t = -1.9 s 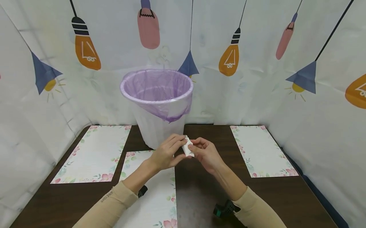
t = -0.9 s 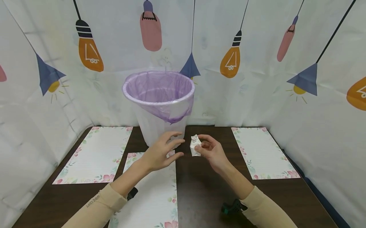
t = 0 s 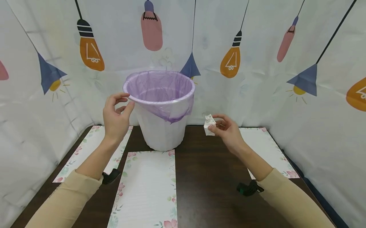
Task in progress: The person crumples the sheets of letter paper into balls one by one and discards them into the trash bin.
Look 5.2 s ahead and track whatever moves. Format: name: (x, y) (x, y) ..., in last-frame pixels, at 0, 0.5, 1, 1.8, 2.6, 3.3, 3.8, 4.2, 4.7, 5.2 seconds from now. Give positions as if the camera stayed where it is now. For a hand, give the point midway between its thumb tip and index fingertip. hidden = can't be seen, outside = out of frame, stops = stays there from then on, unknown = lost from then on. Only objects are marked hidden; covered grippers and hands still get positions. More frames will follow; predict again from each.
crumpled white paper ball: (210, 125) (203, 102) (188, 83) (176, 77) hidden hidden hidden hidden hidden hidden
floral-bordered letter paper sheet: (147, 189) (147, 189) (147, 189) (147, 189) (147, 189) (147, 189) (146, 190) (148, 191) (168, 192) (186, 190)
left hand: (124, 98) (114, 89) (119, 91) (119, 90) (119, 93) (123, 117) (131, 134) (137, 140) (149, 150) (153, 155)
right hand: (205, 122) (198, 103) (182, 83) (170, 78) (184, 94) (170, 162) (162, 175) (167, 178) (181, 170) (195, 169)

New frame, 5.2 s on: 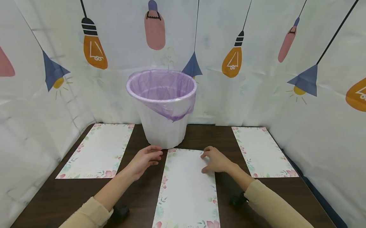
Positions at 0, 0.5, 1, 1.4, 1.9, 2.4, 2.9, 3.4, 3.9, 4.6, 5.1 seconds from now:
floral-bordered letter paper sheet: (189, 186) (202, 182) (198, 176) (198, 176) (198, 176) (198, 174) (200, 168) (201, 161) (201, 163) (198, 169) (197, 170)
left hand: (155, 152) (158, 156) (161, 159) (162, 161) (165, 165) (169, 168) (165, 169) (165, 168) (164, 163) (161, 161) (160, 161)
right hand: (196, 167) (209, 161) (218, 158) (219, 160) (219, 159) (218, 156) (223, 151) (229, 151) (227, 156) (221, 161) (220, 157)

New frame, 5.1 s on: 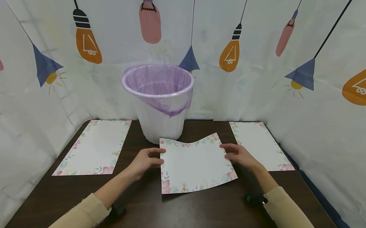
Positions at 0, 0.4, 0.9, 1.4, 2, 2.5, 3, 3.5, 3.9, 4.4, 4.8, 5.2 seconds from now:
floral-bordered letter paper sheet: (195, 165) (195, 164) (193, 160) (189, 158) (184, 169) (186, 166) (185, 156) (189, 155) (195, 157) (195, 160) (192, 162) (187, 161)
left hand: (158, 157) (159, 154) (163, 151) (167, 149) (171, 153) (161, 148) (147, 144) (149, 147) (157, 144) (167, 149) (167, 148) (171, 150)
right hand: (218, 152) (216, 149) (212, 146) (201, 144) (185, 155) (191, 154) (211, 147) (217, 146) (213, 145) (212, 147) (206, 148) (194, 149)

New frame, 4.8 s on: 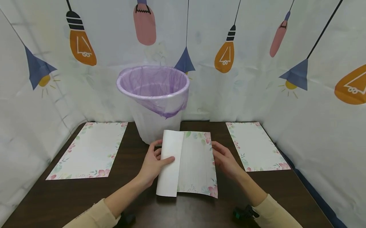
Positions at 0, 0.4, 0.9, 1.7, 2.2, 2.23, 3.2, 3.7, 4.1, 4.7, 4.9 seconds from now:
floral-bordered letter paper sheet: (188, 163) (184, 162) (180, 165) (181, 161) (181, 159) (181, 159) (189, 138) (190, 135) (187, 137) (185, 137) (188, 135)
left hand: (163, 150) (167, 151) (170, 149) (167, 149) (165, 145) (165, 145) (166, 142) (171, 143) (173, 142) (172, 138) (178, 139)
right hand: (202, 149) (190, 150) (181, 151) (184, 146) (186, 146) (186, 146) (192, 144) (196, 134) (191, 140) (186, 143) (190, 142)

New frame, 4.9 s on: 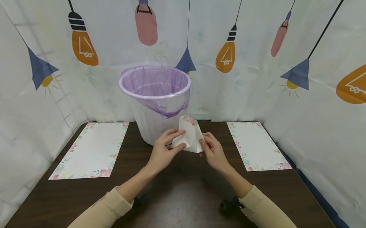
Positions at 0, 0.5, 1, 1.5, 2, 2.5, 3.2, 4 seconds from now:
right hand: (191, 141) (191, 147) (191, 143) (187, 145) (188, 143) (190, 144) (188, 143) (188, 148)

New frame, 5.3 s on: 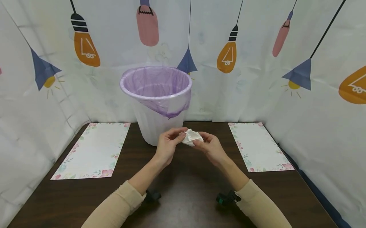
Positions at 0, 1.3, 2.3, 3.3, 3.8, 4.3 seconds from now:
floral-bordered letter paper sheet: (192, 137) (194, 139) (192, 132) (187, 132) stops
right hand: (187, 138) (192, 141) (194, 130) (187, 132) (186, 136) (184, 135)

